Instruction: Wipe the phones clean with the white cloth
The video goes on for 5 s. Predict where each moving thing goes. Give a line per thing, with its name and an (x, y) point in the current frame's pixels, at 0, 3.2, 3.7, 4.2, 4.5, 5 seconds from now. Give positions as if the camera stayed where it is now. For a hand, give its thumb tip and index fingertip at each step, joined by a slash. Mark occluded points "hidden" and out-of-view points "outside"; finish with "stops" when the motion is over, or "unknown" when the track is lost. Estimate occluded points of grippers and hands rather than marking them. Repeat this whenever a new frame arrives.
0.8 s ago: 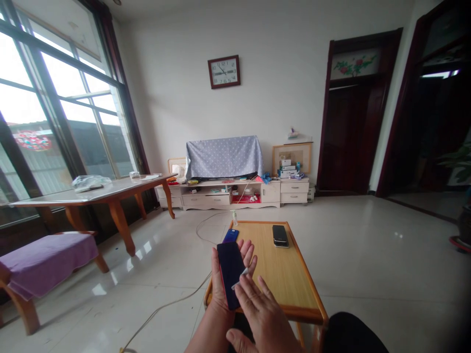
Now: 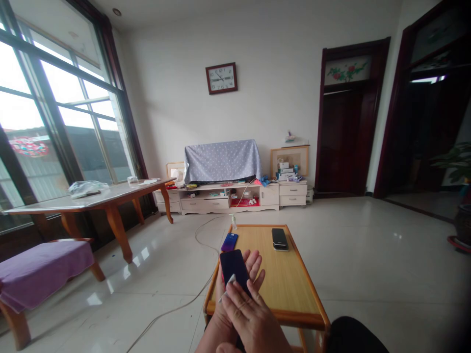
white cloth: (230, 281) (236, 292) (238, 289) (231, 281) (237, 278) (242, 292)
dark phone with red edge: (235, 275) (228, 286) (231, 286) (236, 276) (231, 280) (230, 280)
left hand: (226, 261)/(250, 251) (230, 260)/(242, 254) (220, 260)/(243, 253) (222, 259)/(245, 248) (216, 254)/(239, 244) (213, 257)/(235, 245)
right hand: (222, 346)/(224, 296) (238, 322)/(229, 303) (237, 329)/(232, 300) (222, 339)/(223, 297) (226, 336)/(227, 295) (251, 307)/(240, 301)

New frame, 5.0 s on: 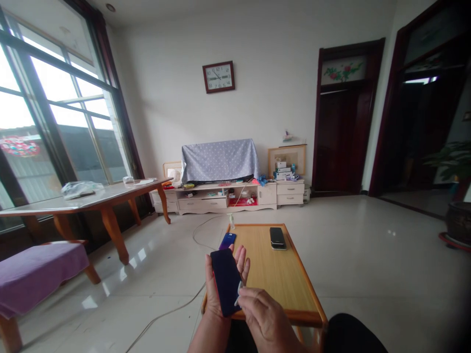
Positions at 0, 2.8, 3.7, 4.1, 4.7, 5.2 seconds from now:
white cloth: (239, 292) (282, 244) (276, 260) stops
dark phone with red edge: (227, 280) (277, 233) stops
blue-purple phone: (227, 241) (227, 241) (227, 241) (229, 240) (230, 238) (244, 249)
right hand: (249, 307)/(238, 302) (281, 232)/(280, 239) (275, 246)/(276, 255) (275, 245)/(276, 255) unknown

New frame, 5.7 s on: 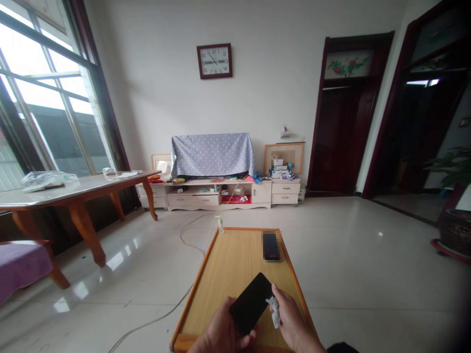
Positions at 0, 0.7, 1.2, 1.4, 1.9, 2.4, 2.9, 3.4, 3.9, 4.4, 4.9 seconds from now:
white cloth: (274, 310) (271, 313) (256, 314) (253, 312) (243, 319) (239, 331) (248, 318) (260, 301) (258, 301) (256, 293) (257, 299)
blue-purple phone: (252, 303) (249, 312) (247, 316) (247, 317) (250, 316) (249, 317) (248, 320) (246, 316) (245, 317) stops
left hand: (239, 296)/(252, 311) (244, 334)/(236, 302) (245, 350)/(239, 311) (242, 351)/(236, 310) (239, 347)/(234, 316) (233, 346)/(232, 317) (239, 350)/(233, 328) (239, 345)/(232, 315) (238, 344)/(229, 310) (236, 348)/(226, 307) (237, 352)/(227, 310)
right hand: (275, 284)/(274, 301) (273, 290)/(271, 301) (257, 308)/(257, 311) (256, 312)/(254, 318) (241, 349)/(239, 322) (237, 350)/(233, 327) (246, 335)/(243, 316) (256, 316)/(256, 301) (250, 310)/(250, 298) (254, 299)/(254, 289) (252, 314)/(255, 298)

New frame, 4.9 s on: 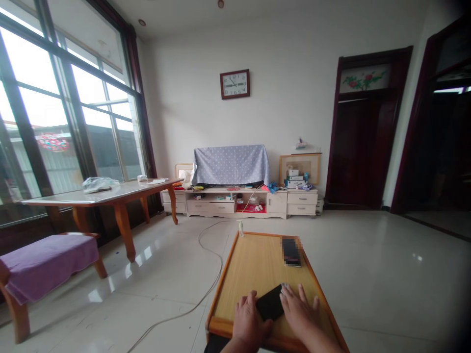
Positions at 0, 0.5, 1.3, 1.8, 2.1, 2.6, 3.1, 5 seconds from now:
white cloth: (283, 288) (267, 309) (283, 298) (267, 302) (273, 290) (282, 285) (277, 296) (295, 296)
blue-purple phone: (272, 303) (278, 301) (276, 303) (277, 301) (275, 302) (272, 304) (274, 302) (288, 291)
left hand: (268, 328)/(257, 295) (266, 322)/(260, 297) (269, 323)/(261, 298) (265, 319)/(260, 296) (269, 324)/(258, 294) (268, 326)/(258, 294) (267, 323)/(258, 295) (284, 292)/(283, 297)
right hand: (281, 298)/(281, 289) (271, 320)/(265, 308) (282, 307)/(279, 297) (271, 308)/(266, 298) (272, 297)/(267, 290) (281, 292)/(278, 284) (279, 308)/(275, 297) (301, 294)/(296, 298)

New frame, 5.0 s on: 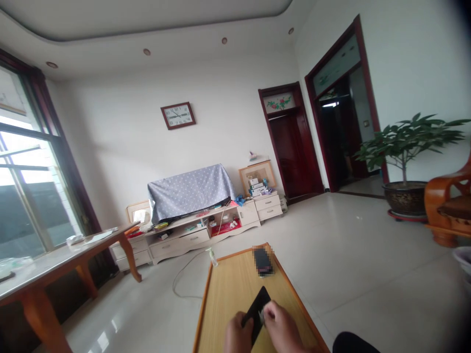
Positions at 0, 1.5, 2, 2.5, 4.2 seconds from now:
white cloth: (263, 316) (268, 280) (268, 274) (270, 273) (263, 291)
blue-purple phone: (255, 314) (259, 302) (259, 299) (259, 299) (259, 331)
left hand: (251, 318)/(252, 324) (256, 313)/(258, 310) (254, 314)/(257, 309) (253, 314)/(255, 311) (259, 317)/(257, 323)
right hand: (266, 310)/(264, 317) (269, 289)/(268, 291) (268, 287)/(267, 288) (269, 283)/(269, 283) (263, 293)/(263, 300)

